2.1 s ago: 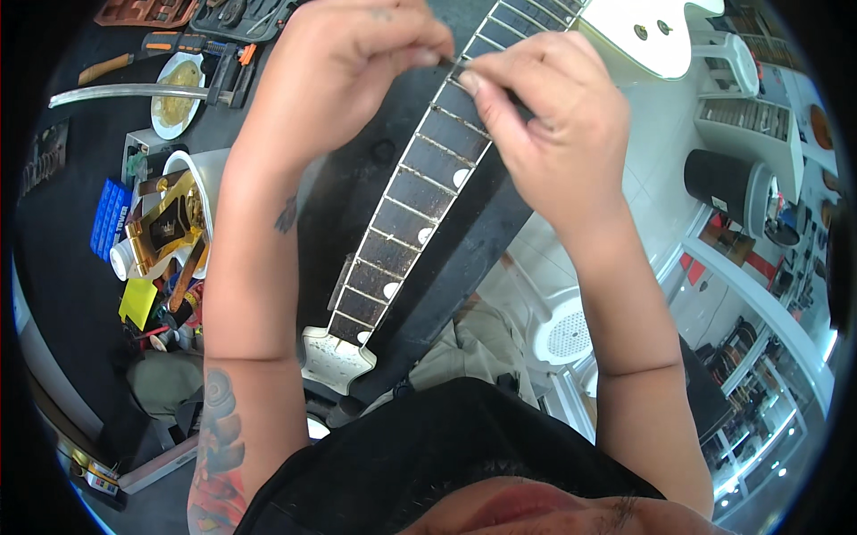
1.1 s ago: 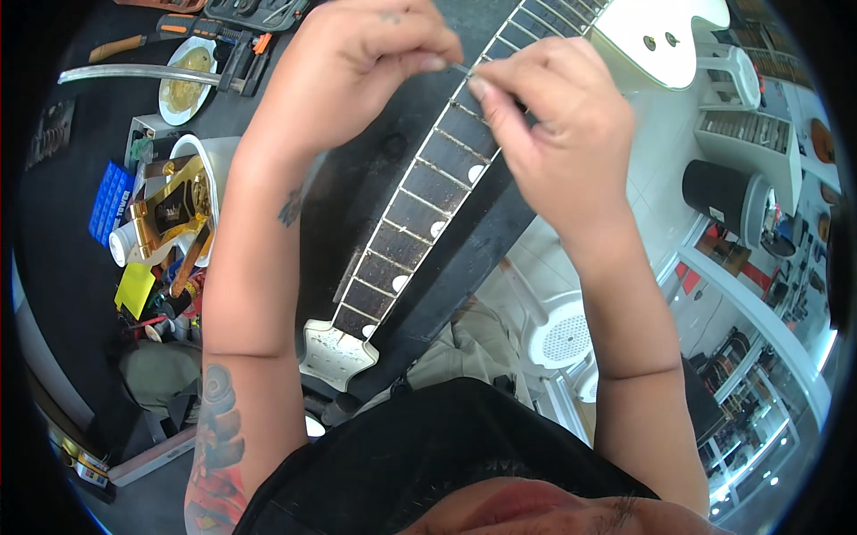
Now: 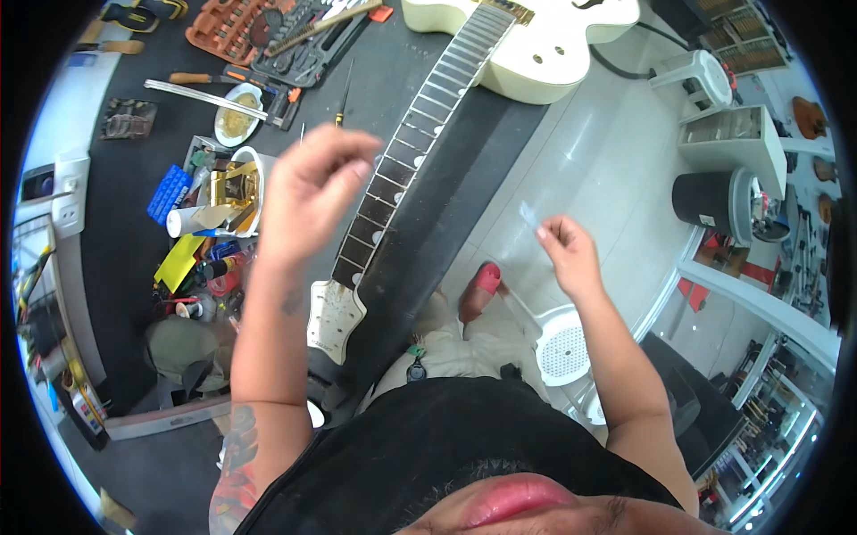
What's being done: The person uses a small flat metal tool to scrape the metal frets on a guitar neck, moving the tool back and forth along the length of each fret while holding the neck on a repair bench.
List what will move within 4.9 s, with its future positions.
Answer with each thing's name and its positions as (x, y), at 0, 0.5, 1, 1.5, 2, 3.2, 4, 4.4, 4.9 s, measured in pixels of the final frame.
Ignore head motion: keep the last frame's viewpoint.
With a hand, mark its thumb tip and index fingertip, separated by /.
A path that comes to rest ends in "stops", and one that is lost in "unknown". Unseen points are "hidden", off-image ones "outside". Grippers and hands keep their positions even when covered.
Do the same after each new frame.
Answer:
small flat metal scraper blade: (530, 217) (618, 331) (633, 299) (648, 265) (660, 230) (425, 92) (428, 90) (422, 102) (423, 89)
left hand: (366, 171)/(382, 153) (620, 486)/(652, 475) outside unknown
right hand: (537, 233)/(537, 233) (618, 334)/(619, 335) (619, 304)/(621, 303) (624, 299)/(625, 300) (659, 235)/(661, 238) (434, 101)/(440, 93) (435, 107)/(439, 96) (435, 110)/(436, 100) (435, 99)/(434, 91)

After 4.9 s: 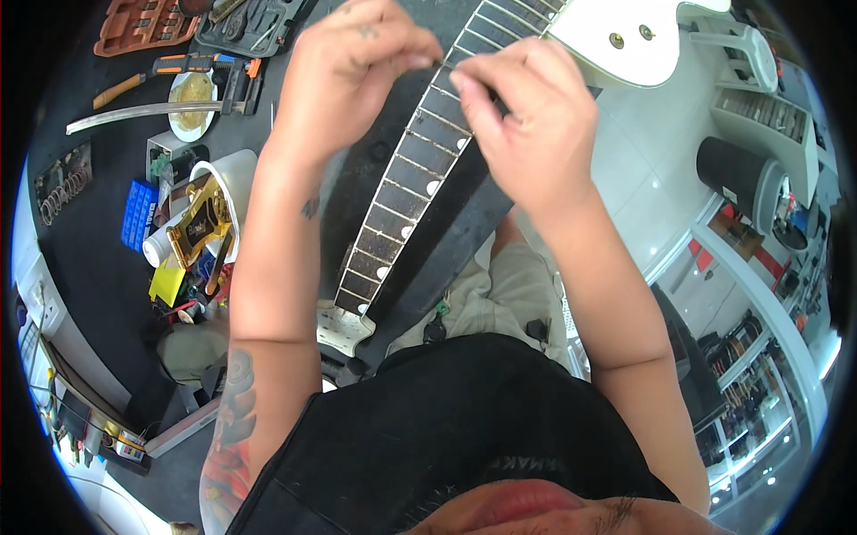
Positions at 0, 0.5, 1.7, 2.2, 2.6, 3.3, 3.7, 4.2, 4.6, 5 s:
small flat metal scraper blade: (447, 66) (439, 78) (459, 69) (452, 98) (472, 74) (477, 84) (470, 112) (486, 85) (475, 116) (477, 119)
left hand: (415, 58)/(434, 49) (412, 66)/(425, 56) (424, 69)/(442, 59) (417, 80)/(440, 72) (430, 71)/(459, 55) (438, 78)/(465, 66) (440, 96)/(459, 85) (445, 82)/(473, 69) (440, 105)/(465, 92) (444, 107)/(468, 94)
right hand: (465, 83)/(465, 75) (459, 93)/(464, 83) (473, 100)/(481, 89) (471, 114)/(479, 102) (485, 102)/(493, 88) (490, 112)/(499, 102) (488, 124)/(497, 112) (499, 115)/(509, 101) (498, 130)/(508, 118) (496, 134)/(503, 117)

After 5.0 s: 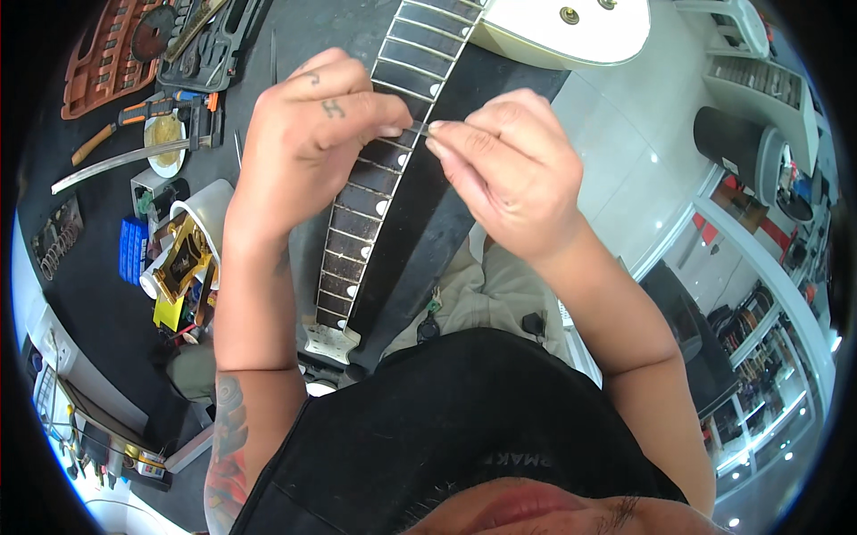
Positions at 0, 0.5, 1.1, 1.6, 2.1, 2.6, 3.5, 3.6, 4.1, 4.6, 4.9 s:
small flat metal scraper blade: (418, 130) (431, 104) (426, 116) (426, 99) (414, 119) (403, 111) (380, 98) (381, 106) (378, 78) (363, 106) (388, 76)
left hand: (384, 122)/(402, 105) (389, 107)/(411, 90) (393, 116)/(407, 100) (389, 97)/(407, 83) (383, 105)/(397, 93) (369, 103)/(382, 93) (359, 95)/(363, 82) (363, 94)/(367, 80) (354, 88)/(359, 73) (345, 105)/(351, 93) (369, 81)/(370, 67)
right hand: (443, 141)/(442, 125) (452, 128)/(453, 111) (447, 134)/(450, 120) (447, 129)/(449, 110) (437, 133)/(439, 120) (424, 126)/(423, 113) (405, 110)/(406, 105) (405, 117)/(405, 111) (398, 104)/(398, 98) (393, 119)/(386, 108) (413, 93)/(414, 81)

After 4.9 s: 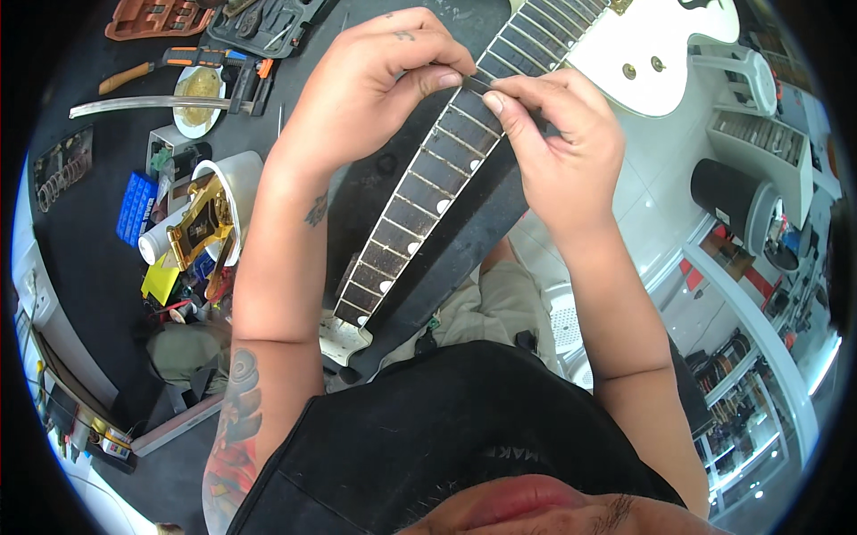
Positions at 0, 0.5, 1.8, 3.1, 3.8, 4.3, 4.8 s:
small flat metal scraper blade: (475, 86) (480, 64) (480, 78) (484, 106) (505, 83) (499, 110) (502, 117)
left hand: (456, 85)/(463, 72) (450, 64)/(458, 53) (447, 65)/(466, 57) (446, 79)/(477, 73) (463, 77)/(490, 70) (462, 85)/(489, 82) (467, 100)/(493, 91)
right hand: (492, 107)/(499, 96) (497, 87)/(499, 75) (494, 103)/(502, 91) (501, 120)/(510, 109) (513, 116)/(523, 103) (517, 125)/(525, 113) (519, 131)/(529, 121)

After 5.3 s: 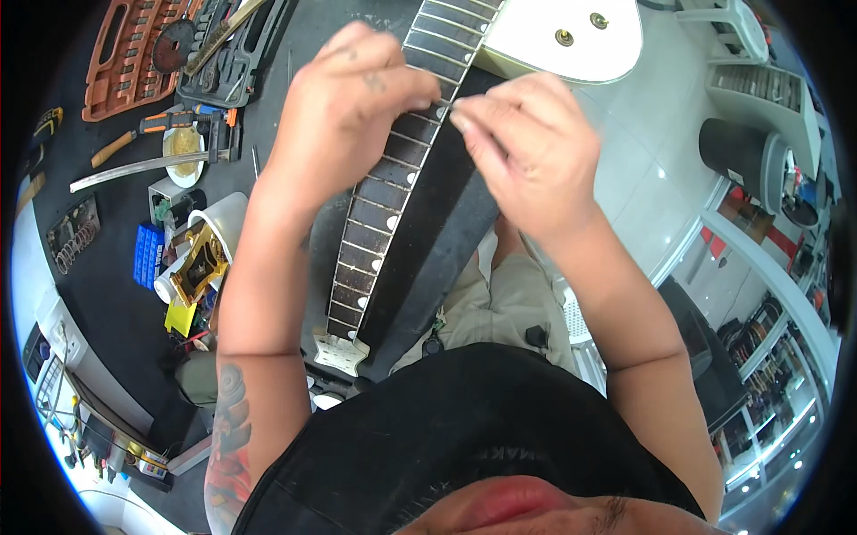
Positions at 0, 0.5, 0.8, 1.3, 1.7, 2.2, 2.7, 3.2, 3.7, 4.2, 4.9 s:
small flat metal scraper blade: (443, 104) (445, 104) (440, 167) (684, 200) (686, 240) (594, 96) (509, 136) (598, 118) (689, 110) (655, 154) (696, 140)
left hand: (403, 104)/(427, 93) (412, 103)/(431, 91) (402, 168)/(422, 160) (519, 276)/(538, 263) (557, 267)/(559, 246) (476, 363)/(475, 366) (452, 353)/(450, 337) unknown
right hand: (466, 126)/(464, 112) (467, 126)/(466, 109) (460, 188)/(467, 176) (685, 221)/(688, 220) (690, 240)/(694, 243) (608, 108)/(606, 97) (511, 139)/(510, 133) (580, 143)/(579, 133) (702, 125)/(693, 110) (668, 158)/(661, 148) (708, 149)/(689, 146)

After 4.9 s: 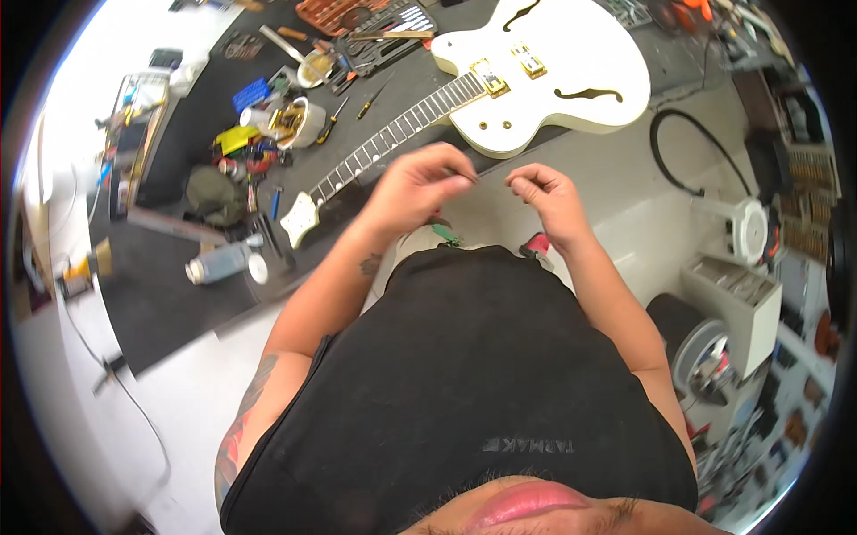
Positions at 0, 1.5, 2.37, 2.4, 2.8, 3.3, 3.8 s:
small flat metal scraper blade: (493, 171) (420, 115) (422, 120) (423, 119) (419, 127) (424, 128) (418, 138)
left hand: (461, 186)/(468, 179) (408, 112)/(414, 112) (407, 118)/(413, 115) (409, 118)/(415, 115) (409, 120)/(414, 119) (412, 120)/(418, 120) (409, 125)/(417, 126)
right hand: (513, 187)/(508, 187) (424, 126)/(425, 123) (423, 133)/(422, 129) (426, 131)/(425, 127) (426, 136)/(424, 132) (429, 138)/(428, 133) (422, 146)/(423, 141)

